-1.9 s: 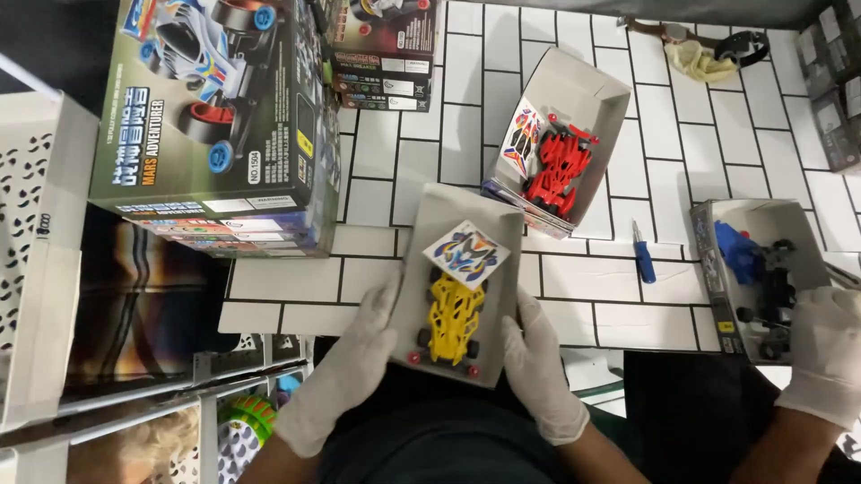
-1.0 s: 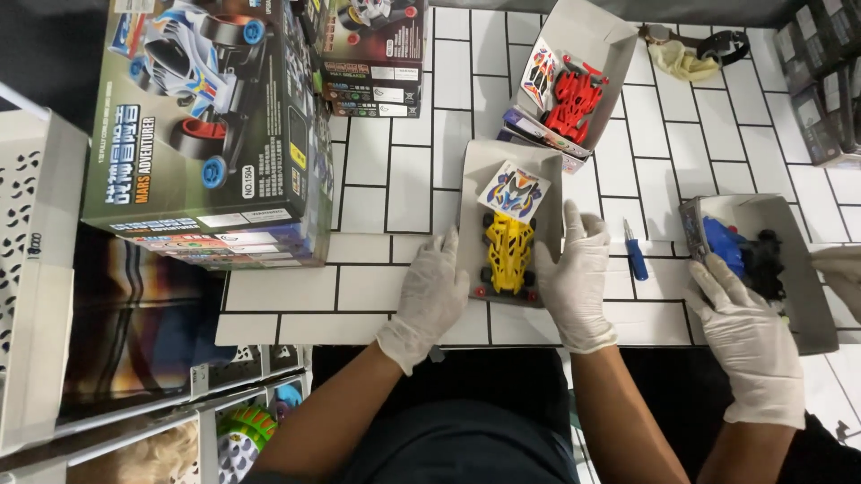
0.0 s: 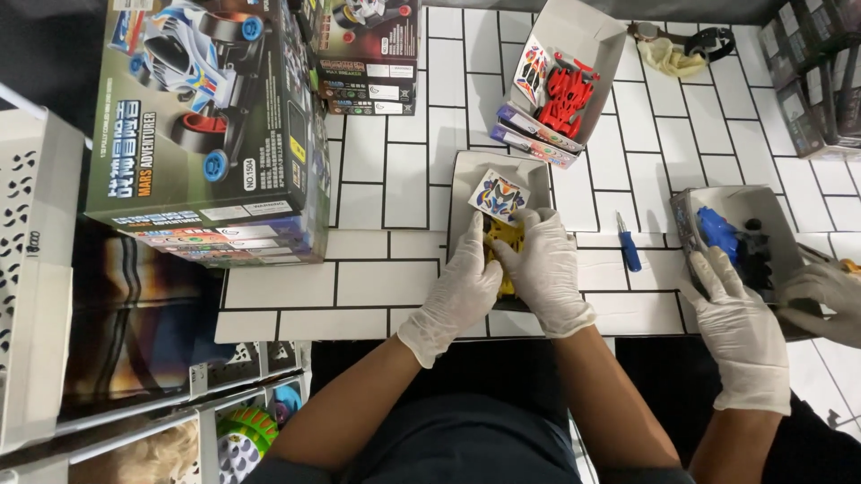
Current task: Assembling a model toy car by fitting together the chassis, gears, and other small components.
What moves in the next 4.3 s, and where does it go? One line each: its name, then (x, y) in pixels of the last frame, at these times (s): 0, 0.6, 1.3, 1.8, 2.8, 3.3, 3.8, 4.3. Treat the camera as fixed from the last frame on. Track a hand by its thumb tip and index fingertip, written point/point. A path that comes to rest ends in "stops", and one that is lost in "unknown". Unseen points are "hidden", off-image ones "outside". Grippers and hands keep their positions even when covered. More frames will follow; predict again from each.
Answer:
yellow toy car body shell: (504, 253) (513, 257) (512, 271) (502, 251) (498, 272) (508, 276) (507, 271) (496, 243)
black toy car chassis: hidden (515, 269) (515, 284) (505, 264) (495, 285) (501, 288) (503, 283) (495, 255)
left hand: (494, 266)/(479, 211) (518, 244)/(491, 228) (510, 258)/(489, 229) (514, 239)/(485, 215) (508, 253)/(488, 212) (514, 261)/(503, 220) (517, 253)/(504, 230) (503, 221)/(489, 204)
right hand: (495, 248)/(516, 218) (495, 237)/(521, 205) (522, 246)/(543, 212) (530, 231)/(525, 202) (526, 199)/(513, 199) (493, 213)/(493, 218) (485, 206)/(483, 204) (507, 187)/(519, 177)

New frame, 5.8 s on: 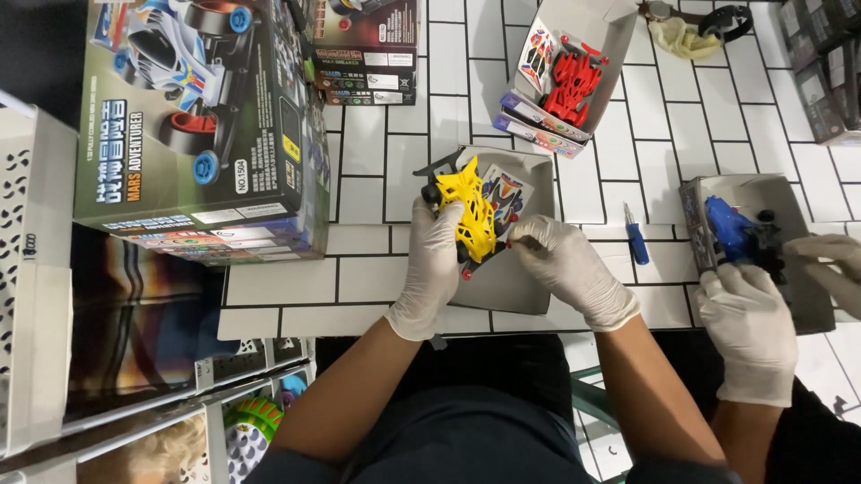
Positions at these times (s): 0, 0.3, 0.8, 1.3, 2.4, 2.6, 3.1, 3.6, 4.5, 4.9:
yellow toy car body shell: (470, 210) (471, 210) (478, 208) (476, 193) (504, 237) (516, 236) (516, 243) (492, 256) (529, 207) (463, 209)
black toy car chassis: (467, 221) (468, 219) (480, 213) (472, 198) (511, 222) (518, 231) (517, 242) (495, 257) (502, 281) (502, 281)
left hand: (466, 194)/(451, 184) (468, 192)/(455, 182) (474, 200)/(455, 188) (481, 192)/(453, 175) (506, 227)/(505, 195) (521, 249)/(514, 203) (521, 254)/(514, 203) (521, 230)/(506, 217) (518, 247)/(488, 177) (499, 215)/(485, 186)
right hand: (516, 247)/(507, 236) (506, 250)/(500, 235) (485, 270)/(493, 268) (504, 265)/(505, 255) (501, 238)/(516, 208) (515, 243)/(518, 209) (521, 218)/(524, 209) (500, 213)/(508, 194) (558, 195)/(565, 200) (479, 270)/(508, 220)

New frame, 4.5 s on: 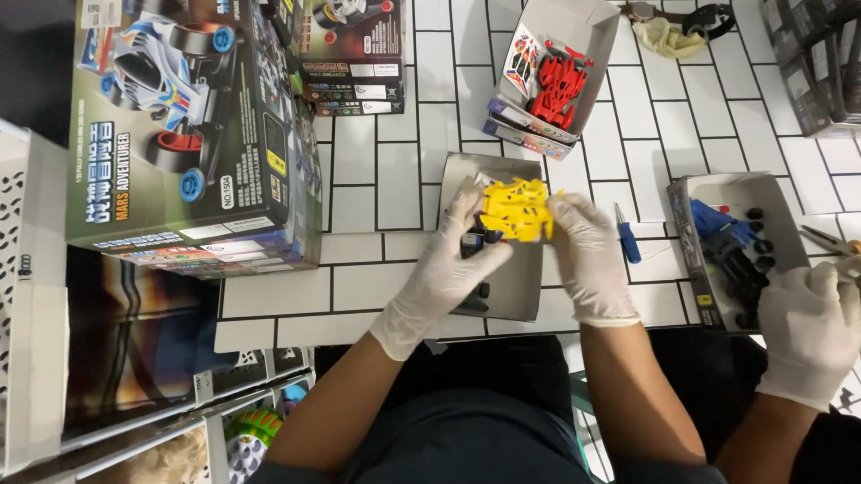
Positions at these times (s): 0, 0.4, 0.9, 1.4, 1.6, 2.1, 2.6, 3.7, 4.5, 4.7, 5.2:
yellow toy car body shell: (517, 211) (452, 215) (443, 224) (439, 224) (440, 226) (444, 225) (464, 231) (497, 281) (493, 274) (488, 257) (485, 255)
small yellow spoiler: hidden (494, 244) (492, 249) (491, 253) (486, 262) (489, 259) (513, 264) (516, 271) (517, 271) (512, 256) (505, 260)
left hand: (507, 251)/(475, 183) (489, 220)/(474, 191) (483, 227)/(462, 201) (480, 220)/(459, 206) (490, 223)/(465, 203) (489, 227)/(472, 203) (510, 239)/(502, 202) (523, 310)/(517, 244) (513, 285)/(508, 248) (499, 267)/(498, 238) (495, 261)/(494, 237)
right hand: (546, 198)/(553, 202) (469, 275)/(497, 224) (487, 256)/(491, 246) (483, 254)/(482, 240) (490, 254)/(490, 241) (495, 253)/(489, 238) (512, 245)/(508, 225) (516, 311)/(503, 278) (514, 272)/(505, 275) (499, 255)/(489, 263) (492, 256)/(474, 249)

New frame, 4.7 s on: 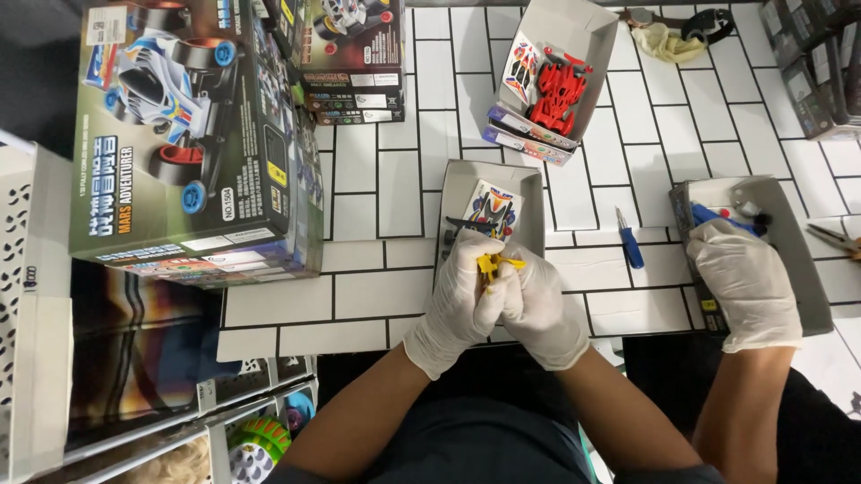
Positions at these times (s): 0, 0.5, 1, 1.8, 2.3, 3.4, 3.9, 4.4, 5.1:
yellow toy car body shell: (488, 266) (486, 263) (485, 250) (486, 247) (499, 223) (493, 213) (474, 208) stops
black toy car chassis: (465, 237) (465, 237) (465, 237) (465, 237) (465, 237) (479, 279) (483, 278) (490, 245) (416, 225)
small yellow spoiler: (513, 263) (505, 267) (526, 247) (534, 248) hidden hidden (524, 238) stops
small black toy wheel: hidden hidden hidden hidden hidden hidden hidden (519, 260) (572, 293)
left hand: (499, 275)/(498, 247) (496, 269)/(494, 245) (490, 257)/(493, 221) (510, 247)/(509, 231) (507, 186)/(490, 161) (472, 261)/(464, 195) (468, 238)/(475, 213) (465, 212)/(472, 186) (433, 229)/(432, 217)
right hand: (499, 263)/(490, 271) (493, 264)/(475, 257) (519, 241)/(496, 261) (517, 241)/(502, 248) (515, 247)/(531, 220) (501, 250)/(518, 243) (508, 251)/(514, 229) (513, 268)/(512, 248) (568, 268)/(560, 281)

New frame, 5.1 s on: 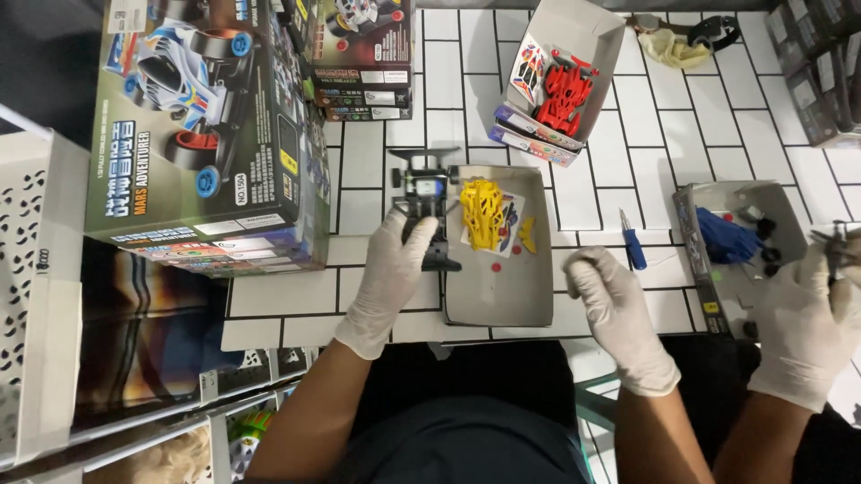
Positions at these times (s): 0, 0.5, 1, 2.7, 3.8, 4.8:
black toy car chassis: (425, 208) (490, 240) (486, 242) (482, 247) (504, 225) (472, 210)
small black toy wheel: (574, 288) (537, 265) hidden hidden hidden hidden
left hand: (438, 220)/(437, 210) (500, 252)/(464, 226) (539, 253)/(550, 260) (516, 257)/(541, 260) (513, 211)/(504, 189) (529, 289)/(531, 227)
right hand: (571, 263)/(563, 276) (528, 270)/(532, 245) (526, 270)/(534, 259) (530, 265)/(523, 259) (532, 218)/(541, 188) (504, 265)/(488, 260)

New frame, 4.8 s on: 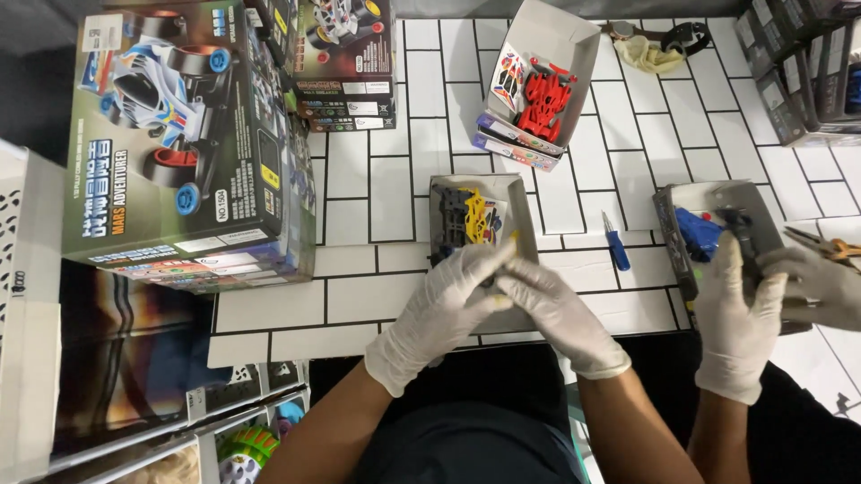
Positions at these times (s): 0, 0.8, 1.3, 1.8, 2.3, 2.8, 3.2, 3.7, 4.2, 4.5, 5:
black toy car chassis: (452, 225) (452, 225) (452, 225) (452, 225) (452, 225) (452, 225) (452, 225) (446, 236) (464, 237) (465, 240) (459, 274)
axle with black wheel: (492, 278) (486, 261) (509, 264) (518, 266) (512, 241) (511, 242) (509, 253) hidden hidden hidden hidden
left hand: (513, 299)/(513, 238) (480, 252)/(484, 228) (520, 257)/(523, 253) (519, 232)/(533, 237) (508, 222)/(523, 237) (512, 211)/(522, 229) (472, 226)/(484, 232) (445, 273)/(439, 243) (472, 244)/(464, 221) (474, 242)/(478, 227) (476, 254)/(476, 243)
right hand: (489, 275)/(474, 271) (499, 264)/(500, 237) (500, 275)/(507, 253) (517, 250)/(519, 239) (502, 242)/(508, 234) (506, 238)/(510, 229) (519, 226)/(517, 207) (462, 245)/(479, 234) (473, 237)/(486, 226) (475, 248)/(476, 228) (468, 260)/(475, 246)

